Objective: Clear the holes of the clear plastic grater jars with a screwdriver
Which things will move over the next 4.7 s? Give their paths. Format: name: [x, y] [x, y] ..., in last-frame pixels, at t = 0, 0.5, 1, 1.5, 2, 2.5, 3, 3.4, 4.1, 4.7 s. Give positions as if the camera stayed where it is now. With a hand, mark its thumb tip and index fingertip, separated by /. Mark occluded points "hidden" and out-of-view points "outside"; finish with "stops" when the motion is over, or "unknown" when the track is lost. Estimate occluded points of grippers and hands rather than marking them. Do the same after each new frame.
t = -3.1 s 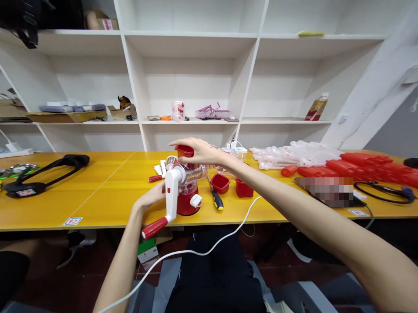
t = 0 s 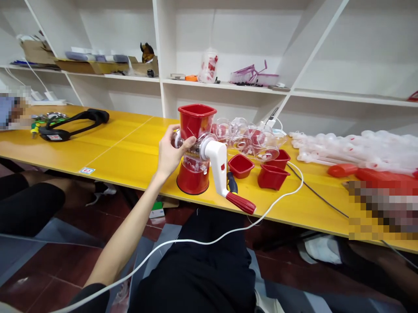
clear grater jar with red base: [194, 165] [197, 163] [197, 163] [195, 164] [204, 163] [216, 165] [211, 163] [210, 162] [186, 162] [178, 162]
left hand: [196, 139]/[187, 132] [195, 139]/[186, 132] [187, 136]/[178, 133] [185, 136]/[186, 141] [184, 135]/[185, 141] [183, 134]/[185, 138] [184, 134]/[185, 139] [185, 135]/[185, 139] [185, 136]/[189, 138] [185, 137]/[189, 137]

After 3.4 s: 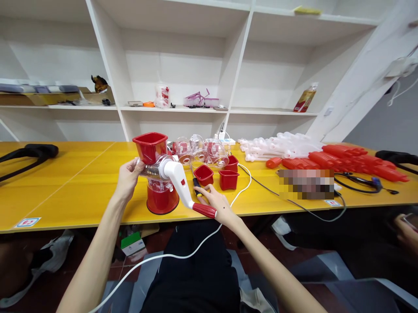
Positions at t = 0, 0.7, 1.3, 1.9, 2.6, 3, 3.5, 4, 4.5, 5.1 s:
clear grater jar with red base: [161, 186] [138, 191] [132, 192] [126, 194] [121, 196] [129, 180] stops
white crank handle with red grip: [182, 186] [180, 191] [179, 190] [185, 190] [195, 192] [197, 209] [192, 217] [186, 215] [190, 220] [184, 228]
flat white handle cover: hidden hidden hidden hidden hidden hidden [190, 215] [192, 216] [195, 220] [189, 227]
left hand: [144, 162]/[148, 164] [145, 163]/[151, 162] [145, 163]/[152, 161] [144, 163]/[153, 161] [144, 164]/[153, 162] [135, 160]/[141, 164] [175, 208]/[175, 194] [169, 225]/[176, 202] [173, 235]/[178, 215] [139, 171]/[144, 172]
right hand: [200, 197]/[194, 188] [181, 182]/[175, 197] [182, 181]/[175, 198] [186, 183]/[181, 199] [199, 184]/[190, 201] [195, 199]/[190, 213] [187, 220]/[191, 213] [196, 228]/[193, 209] [194, 232]/[193, 214] [192, 237]/[190, 221]

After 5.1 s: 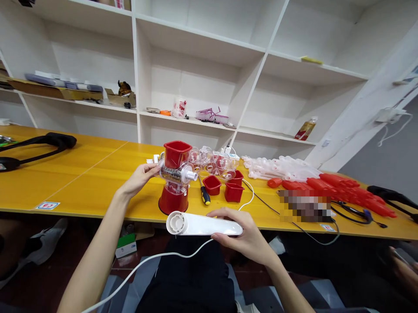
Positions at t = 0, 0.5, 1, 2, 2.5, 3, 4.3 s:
white crank handle with red grip: [204, 226] [203, 224] [203, 218] [222, 213] [225, 212] [215, 203] [201, 275]
flat white handle cover: [209, 226] [208, 224] [208, 217] [222, 214] [225, 215] [215, 208] [207, 273]
metal grater drum: [173, 173] [125, 176] [138, 176] stops
left hand: [163, 171]/[165, 173] [125, 161]/[120, 167] unknown
right hand: [211, 235]/[209, 221] [209, 231]/[207, 220] [207, 224]/[206, 214] [220, 221]/[221, 202] [222, 222]/[225, 202] [220, 228]/[210, 199] [219, 246]/[220, 252]

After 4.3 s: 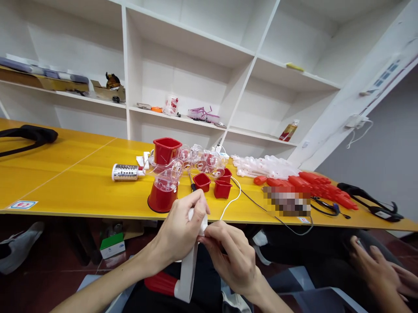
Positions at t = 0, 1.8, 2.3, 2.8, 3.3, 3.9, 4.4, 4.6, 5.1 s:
white crank handle with red grip: [187, 265] [108, 238] [92, 237] [76, 236] [94, 195] [124, 181] [129, 181] [129, 181] [121, 179]
flat white handle cover: [194, 263] [174, 238] [125, 200] [111, 188] stops
left hand: [207, 196]/[204, 216] [92, 189]/[106, 199] unknown
right hand: [205, 237]/[206, 243] [188, 213]/[194, 219] [135, 199]/[147, 203] [102, 234]/[106, 227] [121, 216]/[127, 202] [156, 225]/[148, 228] [168, 223]/[162, 229] [169, 228]/[163, 231] [194, 206]/[187, 210]

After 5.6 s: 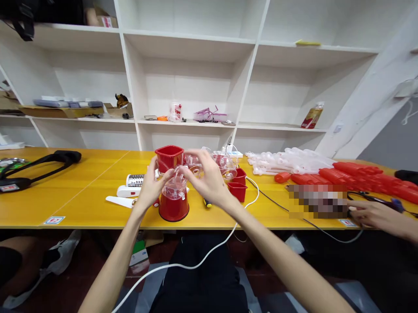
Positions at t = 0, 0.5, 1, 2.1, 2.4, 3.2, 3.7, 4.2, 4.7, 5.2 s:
clear grater jar with red base: [174, 192] [184, 194] [183, 189] [192, 185] [192, 185] [191, 183] [194, 185] [195, 186] [193, 188] [186, 176]
red square food pusher: [169, 158] [182, 159] [172, 140] [163, 181] [165, 183] [169, 187] stops
left hand: [174, 169]/[168, 161] [194, 188]/[175, 156] [183, 180]/[169, 154] [169, 189]/[160, 177] [171, 189]/[164, 178] [192, 176]/[180, 163] [188, 178]/[180, 182] [186, 177]/[180, 184] [189, 196]/[175, 189] [199, 193]/[183, 191]
right hand: [182, 169]/[182, 158] [170, 152]/[171, 151] [156, 134]/[160, 124] [205, 287]/[200, 291] [203, 294]/[199, 297] outside outside outside [210, 199]/[209, 185] [200, 203]/[201, 183]

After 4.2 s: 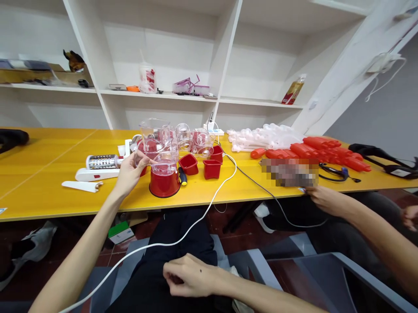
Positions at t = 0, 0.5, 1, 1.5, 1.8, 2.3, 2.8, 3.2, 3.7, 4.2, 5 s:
clear grater jar with red base: [163, 165] [161, 168] [154, 155] [155, 159] [161, 163] [162, 162] [164, 165] [164, 165] [165, 165] [166, 166] [169, 166]
left hand: [150, 156]/[146, 164] [156, 176]/[142, 170] [170, 173]/[152, 172] [169, 175]/[151, 174] [170, 176]/[155, 169] [170, 177]/[158, 165] [169, 176]/[161, 165] [169, 176]/[161, 164] [171, 177]/[161, 164] [170, 178]/[164, 166] [172, 180]/[165, 163]
right hand: [170, 288]/[171, 285] [180, 179]/[180, 163] [170, 183]/[172, 163] [176, 180]/[174, 161] [171, 184]/[172, 162] [171, 182]/[168, 178] [173, 178]/[175, 179] [172, 181]/[176, 181] [174, 180]/[179, 184] [172, 180]/[179, 183] [169, 182]/[176, 162]

